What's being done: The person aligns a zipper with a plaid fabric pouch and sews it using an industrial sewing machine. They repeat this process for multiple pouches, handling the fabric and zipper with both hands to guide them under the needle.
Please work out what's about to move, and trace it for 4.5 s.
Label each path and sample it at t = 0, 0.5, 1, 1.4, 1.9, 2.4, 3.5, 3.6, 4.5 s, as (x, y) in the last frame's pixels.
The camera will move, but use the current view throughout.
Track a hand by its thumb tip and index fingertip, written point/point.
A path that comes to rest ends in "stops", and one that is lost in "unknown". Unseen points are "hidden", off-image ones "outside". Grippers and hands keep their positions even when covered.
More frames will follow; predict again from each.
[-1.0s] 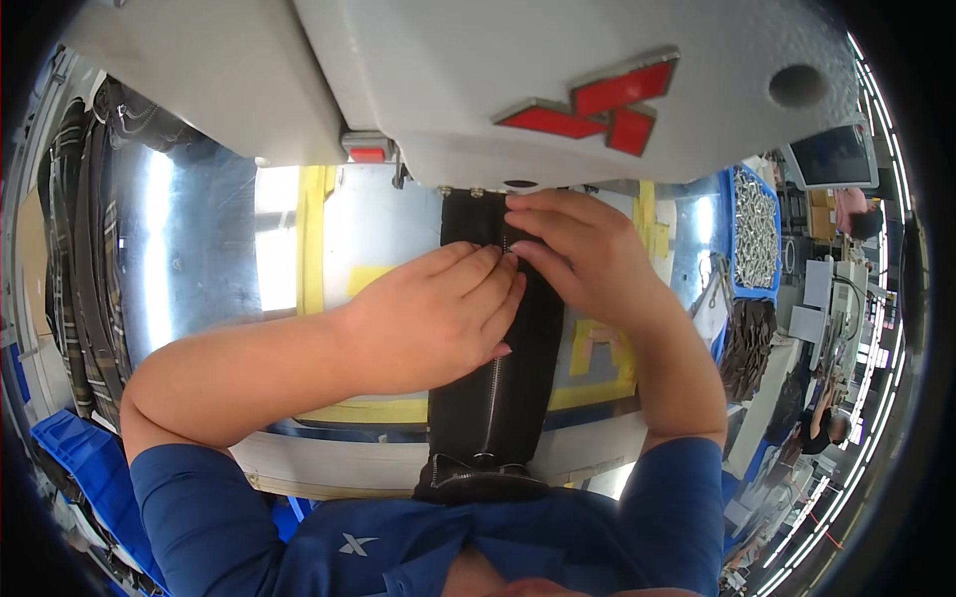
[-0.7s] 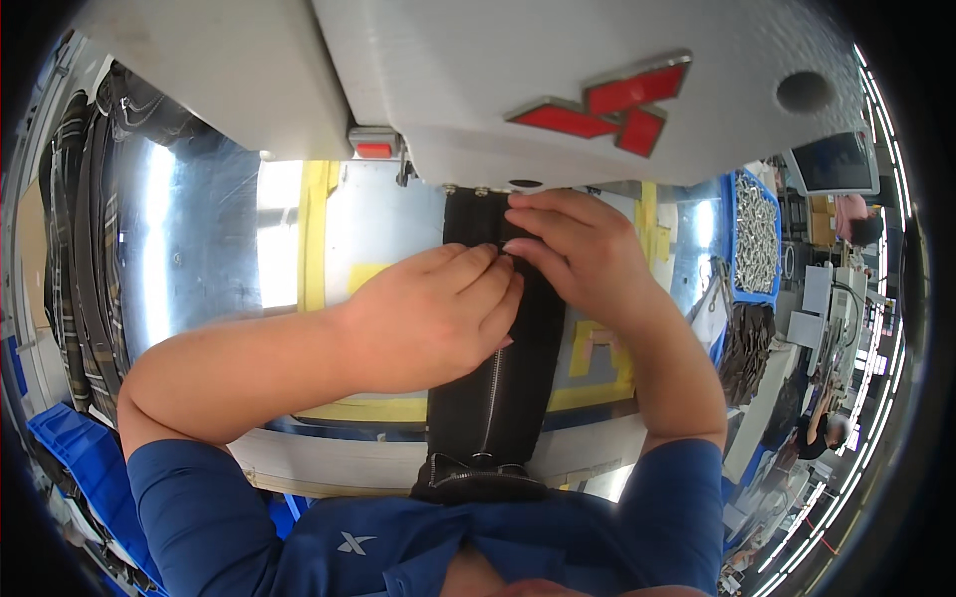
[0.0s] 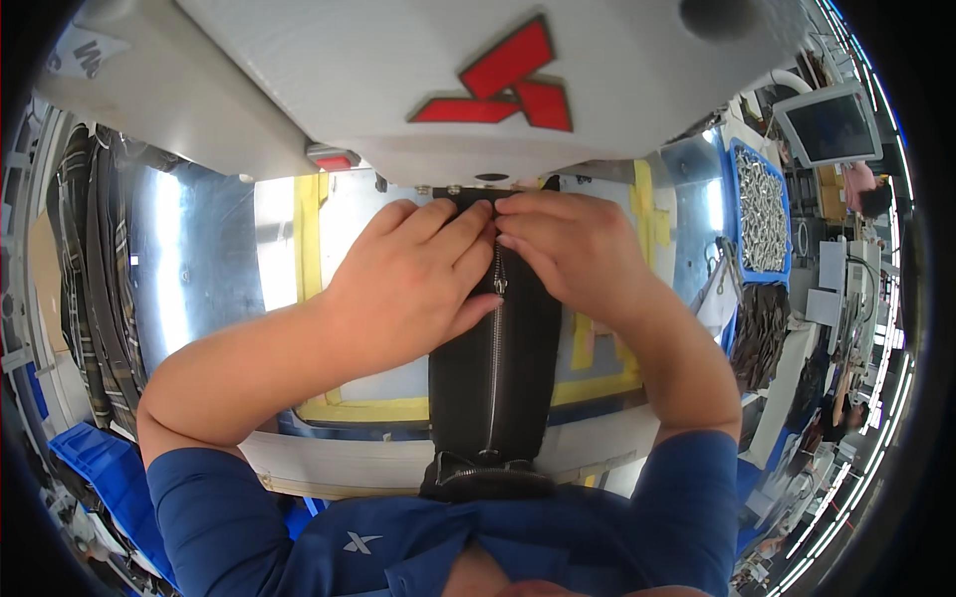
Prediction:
black zippered fabric pouch: (494, 346) (493, 347) (469, 351) (457, 350) (463, 348) (463, 352) (497, 347) stops
small metal ring: hidden hidden hidden hidden hidden hidden (725, 163) (725, 163) (498, 216)
left hand: (480, 303)/(486, 234) (483, 310)/(480, 226) (475, 298)/(452, 218) (469, 303)/(442, 220) (466, 303)/(442, 223) (456, 298)/(446, 209) (479, 319)/(492, 251) (479, 318)/(492, 249) (479, 327)/(496, 238)
right hand: (512, 242)/(508, 223) (550, 234)/(508, 220) (521, 219)/(485, 204) (507, 235)/(472, 202) (504, 240)/(473, 203) (500, 240)/(469, 209) (736, 185)/(739, 173) (720, 180)/(721, 167) (519, 211)/(524, 201)

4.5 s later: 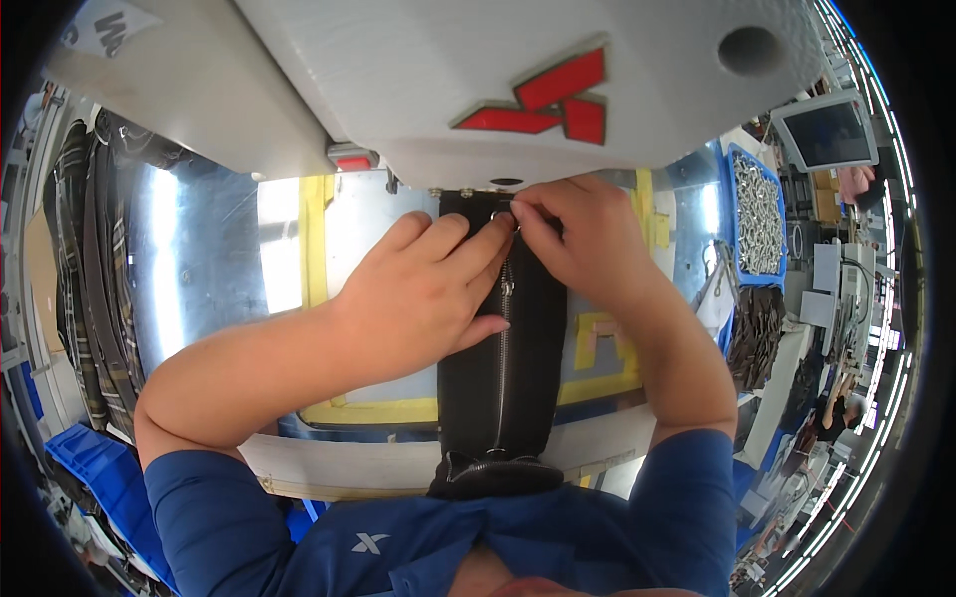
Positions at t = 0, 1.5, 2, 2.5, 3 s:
black zippered fabric pouch: (503, 351) (502, 352) (467, 350) stops
left hand: (483, 328)/(501, 240) (478, 301)/(490, 222) (462, 283)/(453, 210) (466, 292)/(450, 209) (477, 325)/(457, 203)
right hand: (524, 214)/(529, 204) (520, 226)/(519, 206) (490, 213)/(491, 200) (485, 222)/(483, 201) (472, 287)/(487, 196)

